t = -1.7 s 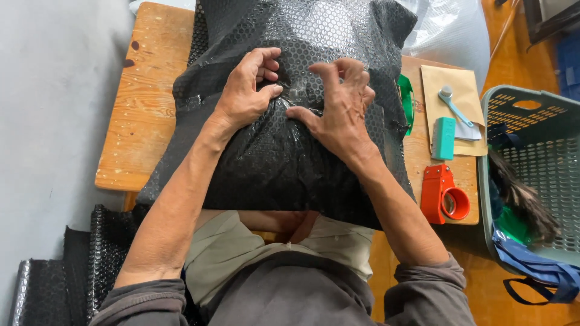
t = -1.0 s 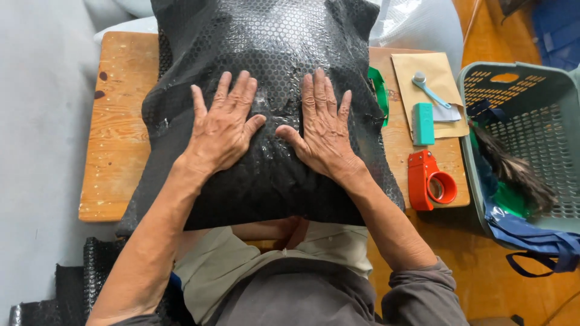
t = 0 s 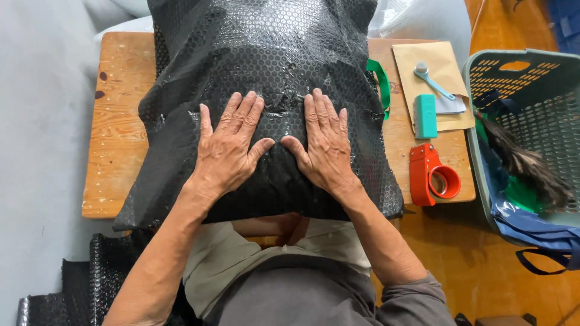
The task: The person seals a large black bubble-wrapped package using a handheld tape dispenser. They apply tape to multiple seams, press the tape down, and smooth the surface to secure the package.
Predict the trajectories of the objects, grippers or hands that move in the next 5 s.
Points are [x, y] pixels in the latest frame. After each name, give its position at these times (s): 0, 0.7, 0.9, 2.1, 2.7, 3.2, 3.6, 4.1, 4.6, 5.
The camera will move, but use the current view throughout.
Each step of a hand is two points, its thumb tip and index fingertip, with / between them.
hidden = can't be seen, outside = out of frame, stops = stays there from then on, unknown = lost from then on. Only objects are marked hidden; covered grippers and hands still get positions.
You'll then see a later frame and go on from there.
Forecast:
large black bubble-wrapped package: [265, 95] [259, 97] [257, 96] [255, 92] [260, 93] [262, 94] [262, 100] [249, 105] [253, 107] [250, 103]
left hand: [275, 142]/[263, 100] [214, 132]/[185, 105] [183, 121]/[162, 111] [283, 150]/[268, 105] [281, 155]/[265, 87] [165, 172]/[128, 155] [225, 218]/[214, 205] [231, 175]/[230, 162] [125, 113]/[124, 103] [172, 193]/[125, 159]
right hand: [281, 141]/[307, 98] [287, 145]/[315, 102] [288, 146]/[316, 102] [270, 141]/[285, 102] [269, 141]/[292, 88] [330, 216]/[349, 198] [337, 194]/[354, 181] [372, 129]/[391, 115] [367, 107]/[369, 92] [368, 80]/[384, 64]

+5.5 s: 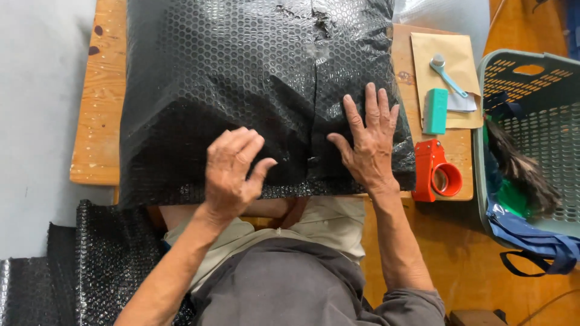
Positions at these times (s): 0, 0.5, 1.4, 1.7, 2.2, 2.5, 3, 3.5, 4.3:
large black bubble-wrapped package: [261, 77] [269, 83] [282, 78] [296, 83] [290, 82] [283, 97] stops
red handheld tape dispenser: [434, 172] [434, 172] [434, 172] [434, 172] [437, 161] [437, 204] [347, 245] [322, 241] [312, 246]
left hand: [276, 161]/[262, 139] [292, 179]/[284, 172] [303, 177]/[295, 165] [316, 172]/[302, 154] [310, 176]/[300, 168] [321, 204]/[319, 202] [309, 201]/[323, 188] [308, 208]/[298, 191] [304, 208]/[292, 187]
right hand: [327, 133]/[345, 96] [330, 183]/[360, 162] [325, 174]/[322, 176] [327, 177]/[325, 178] [415, 166]/[447, 165] [430, 205]/[443, 203] [346, 258]/[351, 246] [322, 250]/[325, 238] [308, 267]/[322, 252]

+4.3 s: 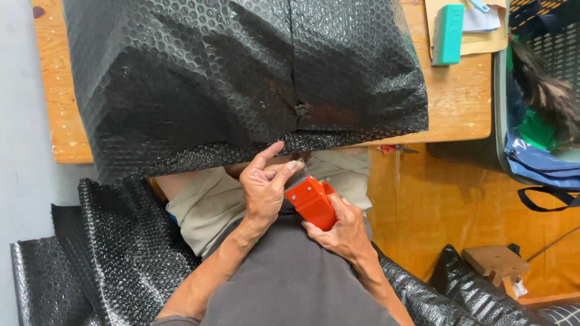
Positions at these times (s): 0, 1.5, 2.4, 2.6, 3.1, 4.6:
red handheld tape dispenser: [311, 202] [311, 176] [322, 192] [311, 161] [473, 128] [455, 111]
piece of clear tape: [298, 175] [309, 147] [341, 189] [349, 200] [345, 132] [322, 185]
left hand: [296, 163]/[282, 142] [300, 141]/[286, 118] [322, 168]/[342, 176] [335, 208]/[341, 216] [292, 161]/[308, 105] [309, 204]/[306, 156]
right hand: [308, 224]/[321, 208] [303, 197]/[319, 188] [301, 204]/[312, 196] [318, 190]/[322, 189] [436, 134]/[471, 140] [331, 190]/[331, 189]

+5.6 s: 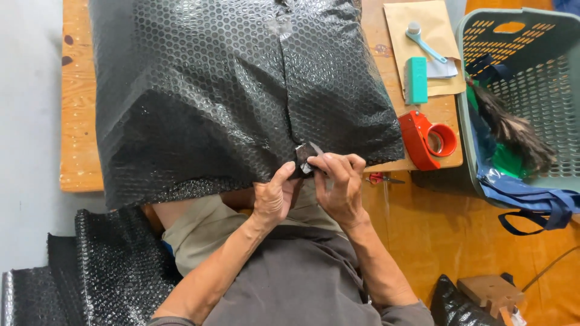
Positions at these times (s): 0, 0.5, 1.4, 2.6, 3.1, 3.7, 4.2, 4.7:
large black bubble-wrapped package: [240, 68] [239, 73] [240, 73] [239, 84] [235, 83] [238, 82] [246, 79] [245, 77]
piece of clear tape: [307, 154] [309, 170] [308, 170] [303, 174] [296, 174] [301, 169] [307, 174] [299, 169]
left hand: [297, 159]/[282, 138] [297, 165]/[282, 148] [290, 176]/[289, 168] [300, 185]/[297, 200] [301, 184]/[297, 198] [294, 164]/[279, 153] [297, 172]/[279, 160] [288, 169]/[278, 158]
right hand: [314, 165]/[322, 160] [314, 174]/[327, 172] [309, 177]/[321, 172] [311, 178]/[310, 174] [304, 178]/[304, 175] [304, 177]/[302, 173] [313, 176]/[311, 181] [311, 168]/[301, 184]

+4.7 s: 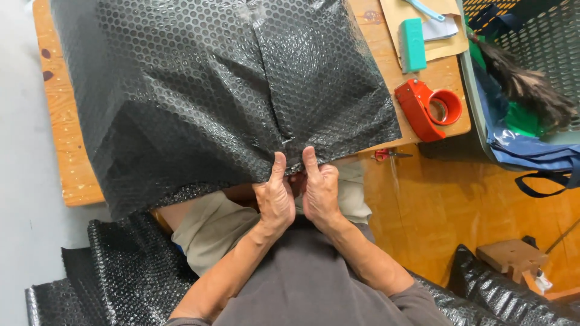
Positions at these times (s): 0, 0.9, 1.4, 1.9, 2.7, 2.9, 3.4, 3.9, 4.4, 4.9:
large black bubble-wrapped package: [216, 65] [219, 61] [220, 59] [221, 56] [214, 54] [217, 55] [213, 50] [214, 52] [213, 53] [211, 47]
left hand: [280, 156]/[270, 147] [275, 161]/[271, 157] [278, 164]/[273, 161] [236, 156]/[233, 155] [230, 148]/[237, 151] [203, 142]/[203, 141] [184, 146]/[185, 145] [180, 148]/[179, 155] [162, 158]/[168, 157] [144, 153]/[152, 147]
right hand: [306, 152]/[298, 170] [288, 158]/[287, 162] [290, 159]/[288, 162] [285, 141]/[288, 153] [245, 137]/[234, 127] [248, 138]/[242, 125] [270, 132]/[267, 122] [298, 108]/[292, 109] [294, 105]/[288, 107] [291, 101]/[287, 102]

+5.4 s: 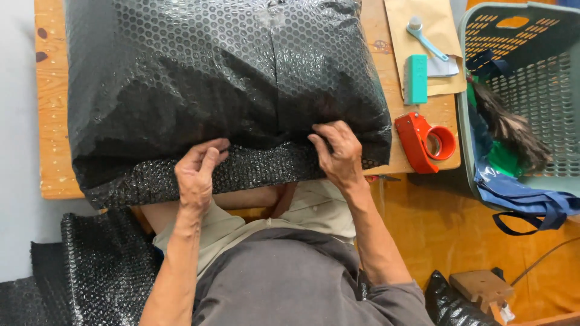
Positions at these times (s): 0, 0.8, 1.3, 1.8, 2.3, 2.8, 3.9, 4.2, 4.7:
large black bubble-wrapped package: [222, 63] [227, 79] stops
red handheld tape dispenser: [421, 142] [423, 134] [378, 227] [323, 224] [303, 224] [302, 221] [377, 206] [437, 153] [442, 147]
piece of clear tape: hidden hidden hidden [308, 195] [291, 198] [288, 194] [326, 193] [330, 183] [330, 175]
left hand: [217, 147]/[223, 141] [271, 175]/[269, 159] [318, 191]/[328, 200] [309, 190]/[301, 182] [293, 193]/[278, 173] [285, 186]/[269, 168] [334, 235]/[326, 191] [295, 227]/[306, 165] [266, 197]/[307, 157]
right hand: [311, 134]/[312, 126] [405, 150]/[429, 143] [378, 235]/[378, 230] [321, 236]/[324, 228] [295, 250]/[314, 235] [295, 243]/[313, 229] [353, 218]/[371, 214] [416, 164]/[438, 167] [355, 181]/[357, 165]

